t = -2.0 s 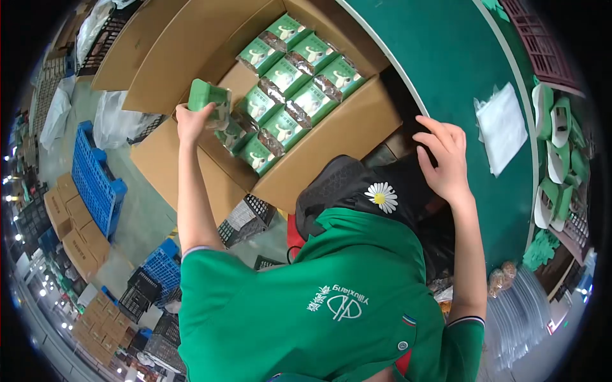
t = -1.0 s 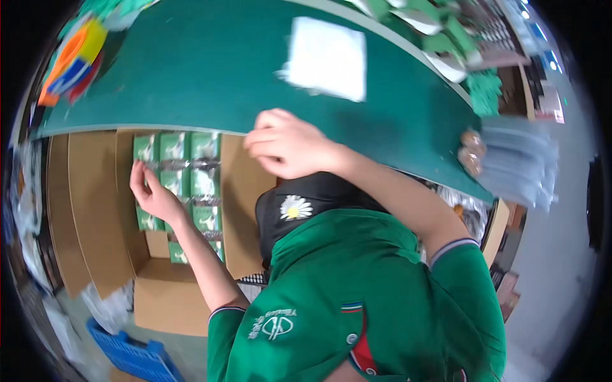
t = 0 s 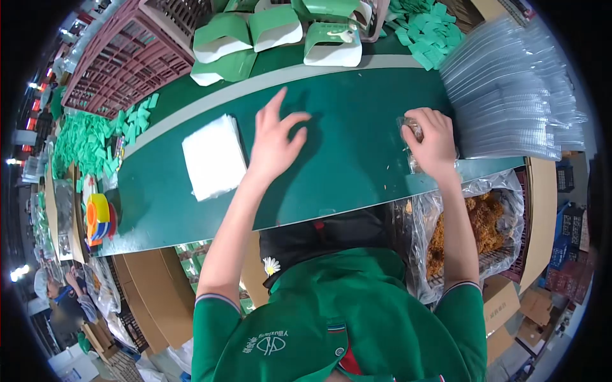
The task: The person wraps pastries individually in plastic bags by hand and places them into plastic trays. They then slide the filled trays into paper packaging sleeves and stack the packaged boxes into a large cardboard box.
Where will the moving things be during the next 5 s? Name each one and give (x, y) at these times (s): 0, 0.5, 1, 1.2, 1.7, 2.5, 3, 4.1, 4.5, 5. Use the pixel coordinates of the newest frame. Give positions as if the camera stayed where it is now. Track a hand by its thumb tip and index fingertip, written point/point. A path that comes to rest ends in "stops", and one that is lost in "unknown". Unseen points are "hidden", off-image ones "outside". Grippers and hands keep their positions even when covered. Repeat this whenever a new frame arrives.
clear plastic tray of pastries: (417, 143) (424, 133) (442, 144) (442, 144) (442, 144) (442, 144) (424, 146) (387, 166) (387, 163) (361, 172)
green paper sleeve with duck print: (333, 44) (314, 54) (332, 138) (341, 127) (307, 136) (348, 147) (368, 140) (333, 160) (344, 166) (325, 175)
left hand: (301, 132)/(305, 118) (305, 88)/(296, 65) (305, 133)/(303, 118) (268, 145)/(281, 138) (282, 142)/(288, 141) (331, 121)/(336, 115) (353, 109)/(351, 112) (312, 127)/(318, 129) (333, 130)/(341, 137) (319, 148)/(298, 137)
right hand: (408, 127)/(411, 118) (409, 112)/(413, 105) (370, 153)/(367, 147) (378, 148)/(377, 149) (378, 148)/(387, 120) (386, 154)/(396, 136) (425, 132)/(427, 122) (384, 138)/(384, 131) (393, 136)/(407, 125) (348, 154)/(364, 139)

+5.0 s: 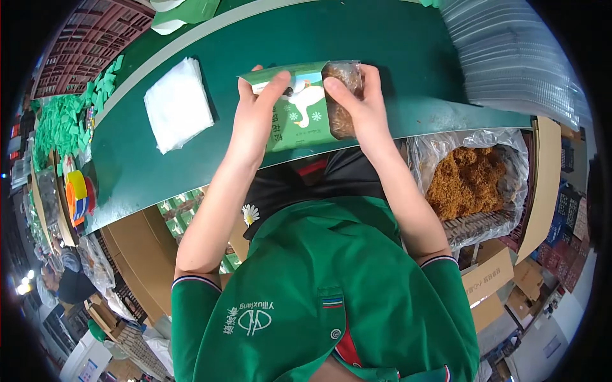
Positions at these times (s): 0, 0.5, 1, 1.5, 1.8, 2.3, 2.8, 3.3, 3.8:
clear plastic tray of pastries: (338, 98) (287, 83) (304, 97) (299, 102) (295, 114) (163, 263) (203, 256) (162, 285) hidden
green paper sleeve with duck print: (296, 107) (282, 81) (307, 104) (304, 104) (285, 123) (164, 270) (207, 265) (166, 291) hidden
left hand: (286, 74)/(265, 68) (295, 124)/(253, 77) (309, 135)/(266, 74) (316, 132)/(278, 88) (308, 152)/(265, 112) (167, 271)/(163, 280) (208, 269)/(202, 268) (143, 256)/(140, 253) unknown
right hand: (325, 81)/(346, 67) (360, 77)/(371, 60) (342, 79)/(322, 69) (340, 73)/(324, 66) (343, 68)/(305, 70) (202, 212)/(194, 214) (192, 201)/(185, 205) (188, 206)/(184, 208) (221, 175)/(216, 179)

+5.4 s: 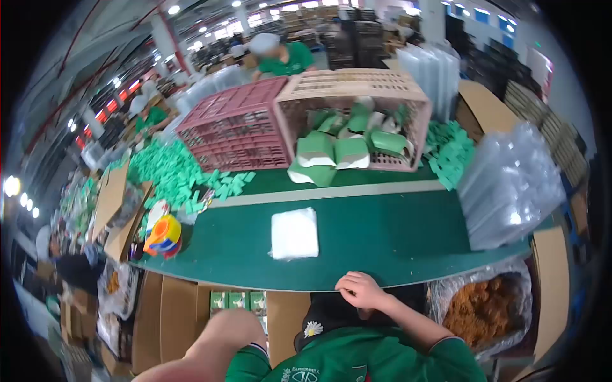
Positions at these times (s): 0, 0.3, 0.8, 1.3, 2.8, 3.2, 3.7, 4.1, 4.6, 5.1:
flat brown cardboard sheet: (550, 291) (550, 291) (556, 280) (550, 286) (296, 171) (193, 330) (235, 346) (236, 325) (217, 310) (238, 364)
left hand: outside (384, 245)/(388, 237) (430, 281)/(443, 259) (434, 280)/(442, 257) (218, 271)/(213, 258) outside outside/(193, 380) (208, 344)/(207, 343) (183, 316)/(181, 315) outside
right hand: (348, 289)/(346, 289) (420, 288)/(420, 286) (541, 308)/(547, 306) (537, 314)/(542, 312) (379, 263)/(373, 265) (338, 324)/(338, 328) (342, 331)/(340, 333) stops

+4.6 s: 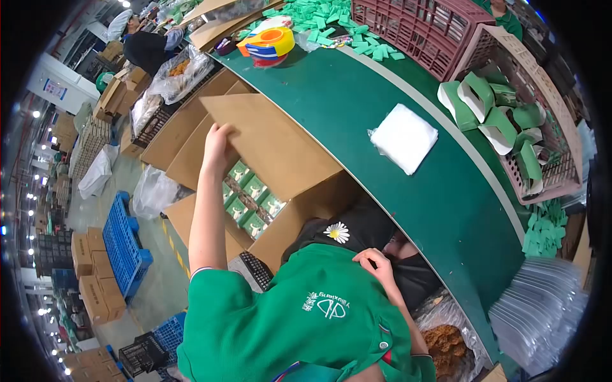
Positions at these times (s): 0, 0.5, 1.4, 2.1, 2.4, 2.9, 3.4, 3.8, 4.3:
flat brown cardboard sheet: (273, 143) (242, 204) (253, 146) (257, 176) (253, 168) stops
left hand: (232, 128)/(231, 125) (195, 225)/(193, 224) (214, 135)/(213, 137) (210, 174)/(205, 166) (373, 166)/(389, 159) (410, 249)/(433, 253) (414, 252)/(438, 251) stops
right hand: (359, 258)/(357, 260) (360, 256)/(357, 258) (362, 255)/(358, 257) (366, 270)/(363, 260) (376, 287)/(379, 272) (384, 320)/(385, 305) (388, 311)/(388, 303) (384, 308)/(385, 302) (405, 302)/(403, 299)

